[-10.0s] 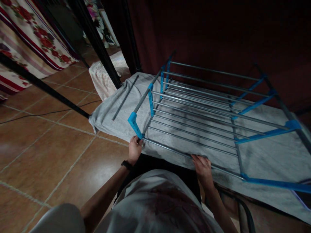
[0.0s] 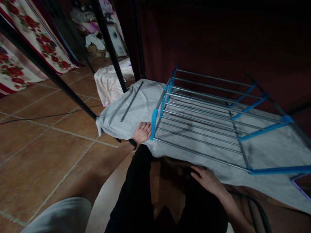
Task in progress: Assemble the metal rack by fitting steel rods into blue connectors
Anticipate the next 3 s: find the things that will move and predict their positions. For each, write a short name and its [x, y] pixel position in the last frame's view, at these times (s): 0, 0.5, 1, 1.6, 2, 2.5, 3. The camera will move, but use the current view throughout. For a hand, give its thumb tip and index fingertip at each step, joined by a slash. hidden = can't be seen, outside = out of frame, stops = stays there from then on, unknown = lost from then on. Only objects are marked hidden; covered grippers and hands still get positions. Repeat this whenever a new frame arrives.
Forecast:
left hand: [151, 133]/[154, 127] [149, 131]/[152, 127] [146, 129]/[148, 124] stops
right hand: [193, 174]/[190, 168] [220, 166]/[213, 161] [222, 160]/[217, 157] [224, 164]/[221, 158] stops

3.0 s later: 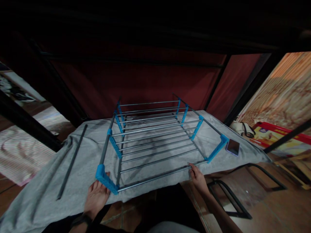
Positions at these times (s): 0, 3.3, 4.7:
steel rod: [160, 160] [162, 160] [164, 166]
left hand: [108, 185]/[109, 175] [84, 170]/[79, 164] [151, 174]/[156, 169]
right hand: [192, 171]/[189, 164] [171, 160]/[169, 160] [173, 166]/[172, 165]

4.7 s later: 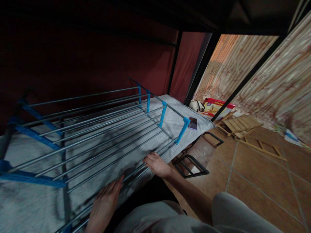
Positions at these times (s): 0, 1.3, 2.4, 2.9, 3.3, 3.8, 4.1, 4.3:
metal rack with blue connectors: [109, 133] [109, 133] [113, 142] [111, 142] [111, 143] [110, 143] [111, 143] [111, 136]
steel rod: [131, 173] [134, 174] [143, 170] [142, 171] [140, 173] [141, 171] [142, 171] [143, 169]
left hand: [119, 188]/[124, 178] [122, 187]/[127, 177] outside/[61, 232] [71, 229]/[73, 225] [69, 230]/[71, 226] [68, 232]/[65, 232] outside/[63, 226] outside
right hand: [144, 166]/[143, 165] [146, 167]/[145, 164] [144, 174]/[139, 172] [139, 178]/[133, 173] [111, 201]/[100, 201] [109, 204]/[102, 202] [111, 198]/[103, 198] [116, 190]/[107, 194]

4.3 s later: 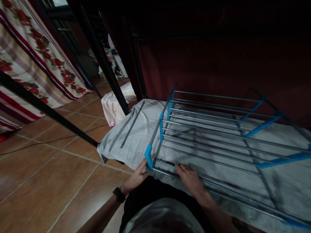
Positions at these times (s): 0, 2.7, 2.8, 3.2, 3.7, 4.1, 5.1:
steel rod: [133, 124] [246, 196] [246, 196] [247, 195] [214, 181] [211, 182] [220, 185]
right hand: [181, 171]/[175, 167] [287, 204]/[266, 193] [287, 204]/[266, 193] [289, 204]/[266, 193] [252, 207]/[232, 201] [211, 184]/[205, 173] [222, 184]/[212, 174]

